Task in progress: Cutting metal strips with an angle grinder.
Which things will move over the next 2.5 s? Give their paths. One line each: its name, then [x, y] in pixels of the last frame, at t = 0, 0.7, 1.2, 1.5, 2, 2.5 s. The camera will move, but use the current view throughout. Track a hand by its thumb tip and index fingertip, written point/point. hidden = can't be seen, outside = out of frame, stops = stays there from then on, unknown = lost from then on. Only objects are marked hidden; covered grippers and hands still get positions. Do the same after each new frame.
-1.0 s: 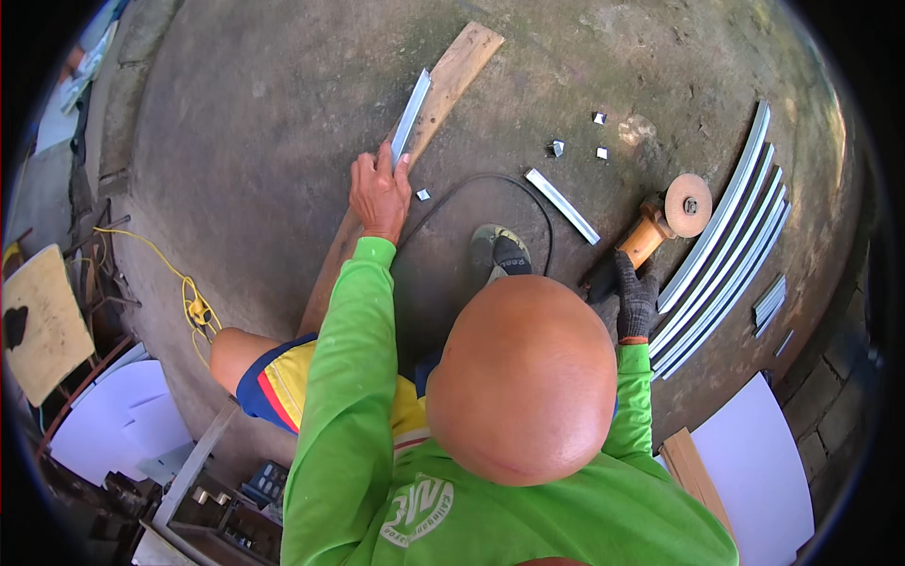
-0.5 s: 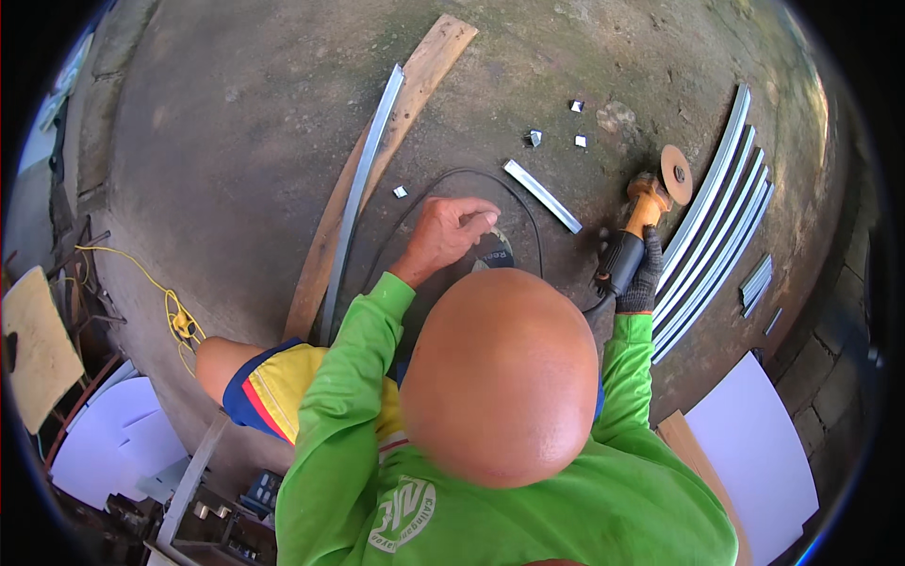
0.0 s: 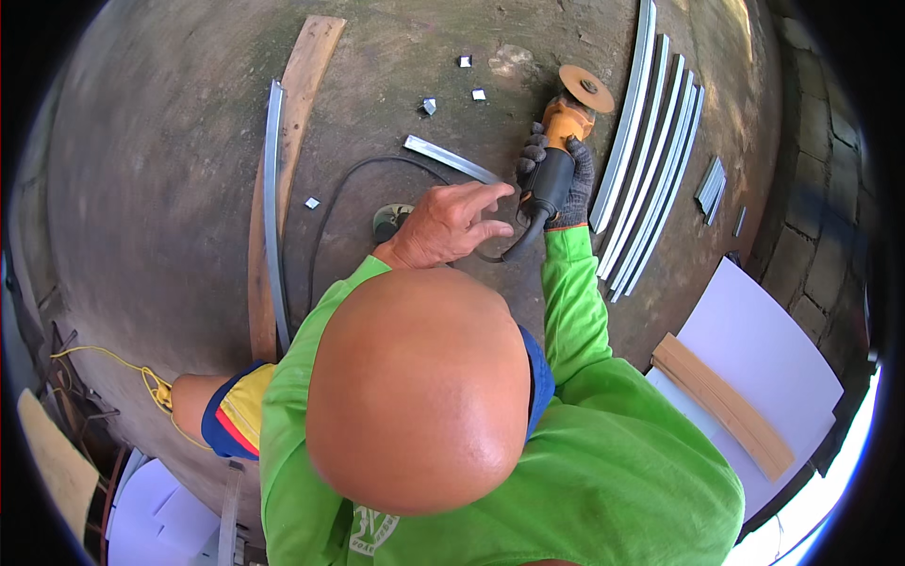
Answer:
orange and black angle grinder: [563, 139] [499, 66] [441, 64] [409, 79] [378, 85] [376, 90]
long silver metal strip: [270, 201] [270, 201] [277, 179] [270, 182] [257, 160] [263, 158]
left hand: [500, 227]/[504, 185] [454, 193]/[445, 163] [287, 189]/[261, 180] [282, 186]/[263, 182] [271, 168]/[243, 151] [277, 169]/[249, 152]
right hand: [574, 142]/[536, 122] [477, 86]/[471, 72] [422, 103]/[428, 85] [389, 129]/[404, 102] [362, 133]/[385, 102] [360, 140]/[382, 103]

